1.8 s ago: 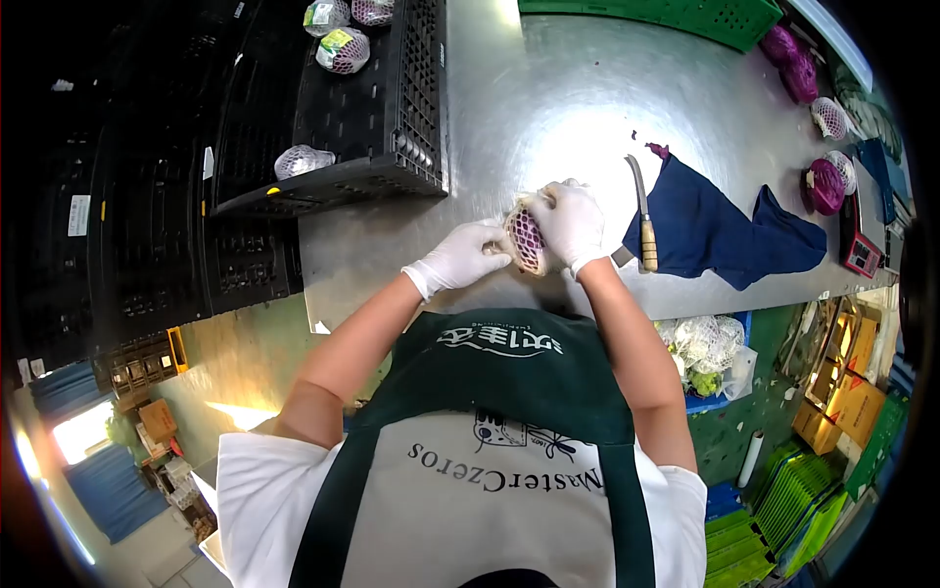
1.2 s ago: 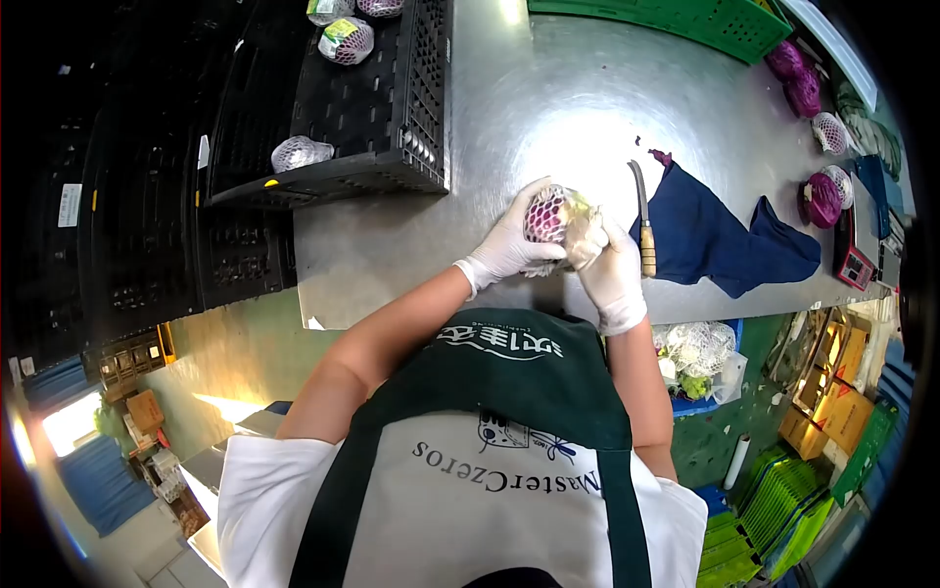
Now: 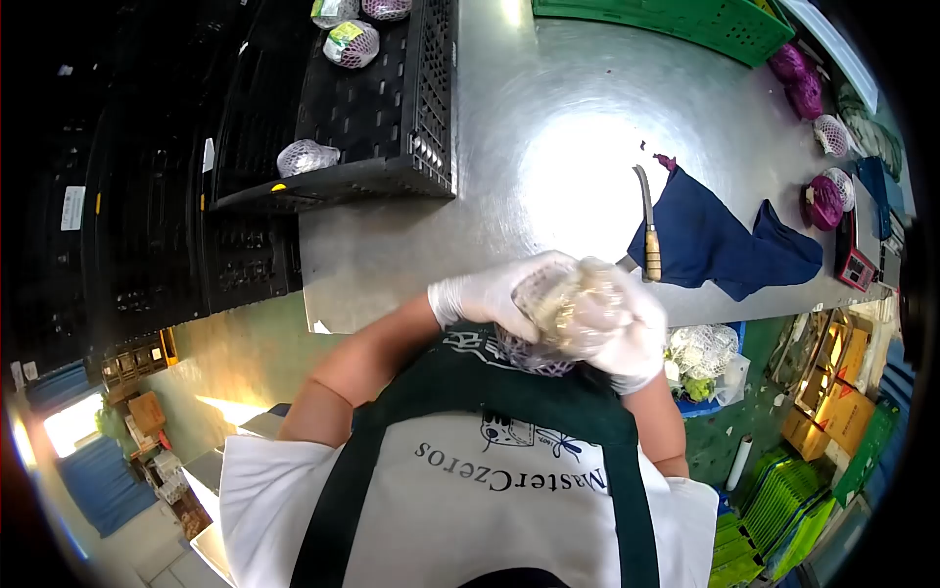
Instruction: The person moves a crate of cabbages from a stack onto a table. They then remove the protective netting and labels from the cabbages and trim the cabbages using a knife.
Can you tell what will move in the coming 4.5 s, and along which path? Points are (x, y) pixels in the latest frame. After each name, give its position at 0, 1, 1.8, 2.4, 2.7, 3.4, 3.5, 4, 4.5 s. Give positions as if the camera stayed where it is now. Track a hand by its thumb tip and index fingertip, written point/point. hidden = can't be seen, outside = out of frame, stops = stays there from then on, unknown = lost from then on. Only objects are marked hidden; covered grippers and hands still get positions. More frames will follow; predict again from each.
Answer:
red cabbage: (540, 326) (588, 327) (645, 237) (642, 237) (587, 256) (555, 229) (557, 239) (531, 229) (541, 225)
white foam net sleeve: (535, 344) (590, 330) (646, 238) (642, 237) (585, 258) (544, 235) (545, 242) (520, 233) (532, 224)
clear plastic wrap with label: (573, 306) (613, 196) (787, 334) hidden hidden hidden hidden hidden hidden
left hand: (542, 342)/(587, 266) (593, 282)/(604, 283) (611, 259)/(614, 205) (628, 227)/(604, 218) (593, 232)/(589, 223) (544, 199)/(591, 225) (561, 206)/(602, 239) (527, 193)/(590, 232) (550, 243)/(575, 217)
right hand: (616, 260)/(600, 274) (662, 127)/(655, 123) (830, 402)/(841, 368) (688, 243)/(702, 222) (598, 244)/(619, 230) (764, 315)/(760, 309) (691, 259)/(695, 237) (739, 295)/(735, 280) (547, 272)/(579, 218)

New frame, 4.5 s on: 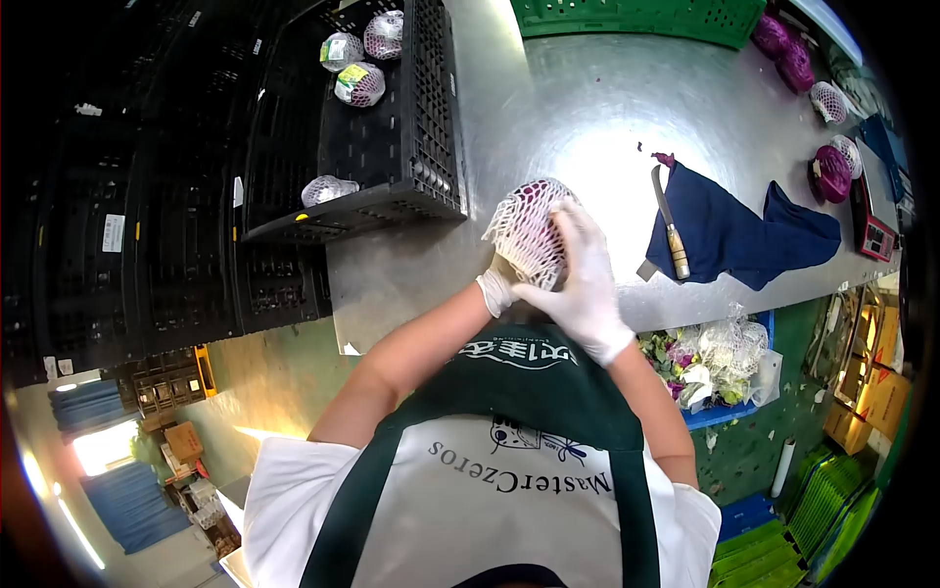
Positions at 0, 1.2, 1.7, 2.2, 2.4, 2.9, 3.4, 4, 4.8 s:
red cabbage: (538, 231) (539, 234) (556, 231) (538, 241) (539, 250) (544, 268) (542, 267) (551, 256) (596, 213)
white foam net sleeve: (529, 231) (533, 241) (534, 234) (572, 250) (573, 250) (544, 230) (538, 230) (529, 280) (573, 257)
curved knife with wooden handle: (670, 223) (670, 223) (670, 223) (670, 223) (670, 223) (670, 223) (670, 223) (670, 223) (639, 205)
left hand: (551, 248)/(572, 221) (534, 236)/(561, 235) (547, 266)/(538, 208) (519, 253)/(501, 227) (528, 268)/(501, 226) (537, 303)/(518, 242) (523, 289)/(517, 247) (537, 293)/(530, 239) (573, 261)/(551, 228)
right hand: (541, 271)/(564, 216) (561, 236)/(561, 211) (546, 285)/(534, 275) (521, 301)/(514, 295) (539, 304)/(531, 300) (557, 271)/(571, 244) (564, 254)/(569, 242) (579, 235)/(576, 231) (626, 227)/(640, 213)

